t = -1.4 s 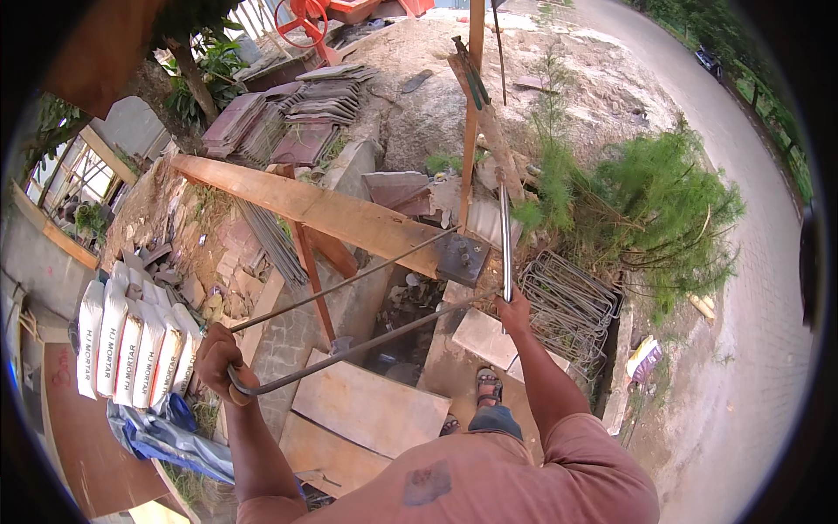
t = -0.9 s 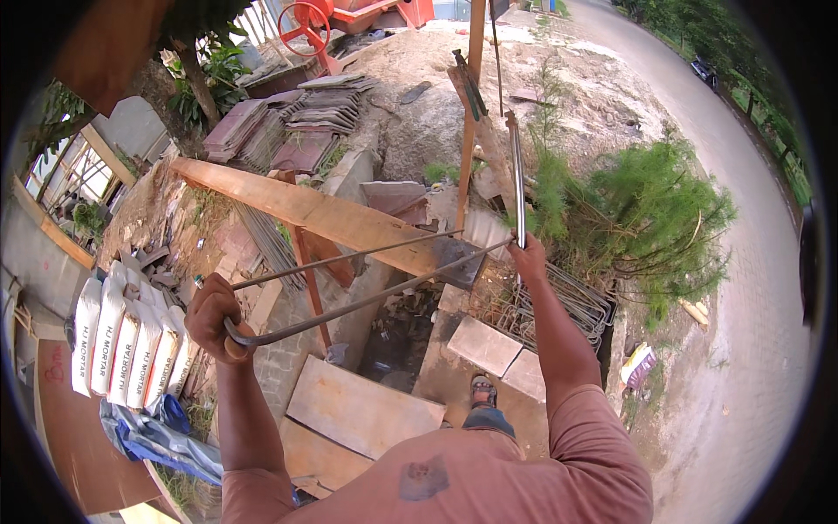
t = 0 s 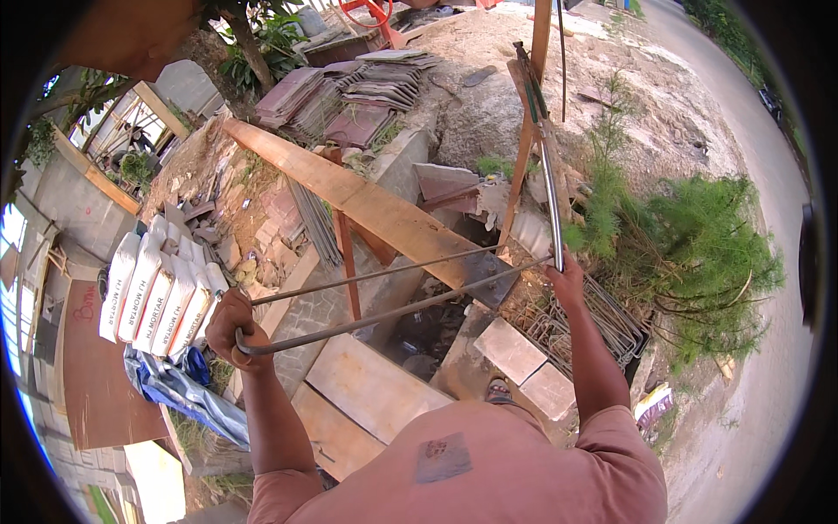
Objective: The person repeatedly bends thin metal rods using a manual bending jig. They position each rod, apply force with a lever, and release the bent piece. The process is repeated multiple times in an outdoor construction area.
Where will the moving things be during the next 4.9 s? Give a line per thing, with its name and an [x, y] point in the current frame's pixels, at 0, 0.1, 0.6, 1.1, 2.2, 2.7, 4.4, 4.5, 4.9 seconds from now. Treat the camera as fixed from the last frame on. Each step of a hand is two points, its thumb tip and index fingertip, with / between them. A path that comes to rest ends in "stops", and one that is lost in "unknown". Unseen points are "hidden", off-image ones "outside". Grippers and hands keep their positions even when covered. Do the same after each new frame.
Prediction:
bent steel rebar rod: [393, 312] [391, 310] [394, 304] [415, 186] [444, 231] [453, 252] [452, 256] [453, 257] [449, 242]
chrome rebar bending lever: [551, 203] [552, 201] [550, 193] [549, 171] [549, 259] [600, 296] [584, 282] [584, 282] [583, 293]
left hand: [234, 356]/[246, 327] [237, 354]/[247, 326] [236, 342]/[247, 320] [244, 170]/[241, 184] [388, 204]/[364, 190] [379, 200]/[356, 188] [373, 202]/[350, 188] [373, 202]/[350, 188] [371, 192]/[350, 180]
right hand: [547, 268]/[553, 248] [547, 266]/[553, 247] [548, 258]/[553, 242] [569, 255]/[578, 252] [545, 322]/[554, 323] [611, 339]/[622, 343] [621, 244]/[618, 238] [620, 243]/[618, 237] [634, 273]/[633, 269]

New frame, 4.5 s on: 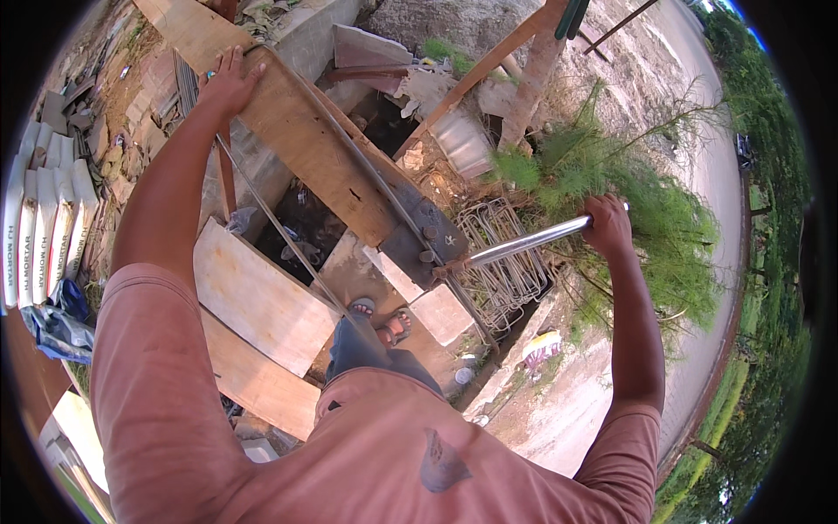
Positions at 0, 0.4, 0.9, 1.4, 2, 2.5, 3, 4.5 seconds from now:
bent steel rebar rod: [360, 156] [359, 133] [359, 116] [356, 125] [360, 132] [363, 140] hidden [423, 70]
chrome rebar bending lever: [526, 242] [522, 254] [475, 314] [438, 331] [493, 310] [490, 332] [511, 320] [659, 227]
left hand: [263, 68]/[237, 46] [265, 54]/[242, 34] [266, 48]/[245, 30] [269, 52]/[249, 32] unknown
right hand: [586, 219]/[588, 212] [589, 260]/[590, 255] [510, 390]/[514, 392] [446, 409]/[454, 420] [536, 354]/[541, 359] [529, 386]/[531, 396] [495, 356]/[498, 363] [576, 259]/[571, 264]

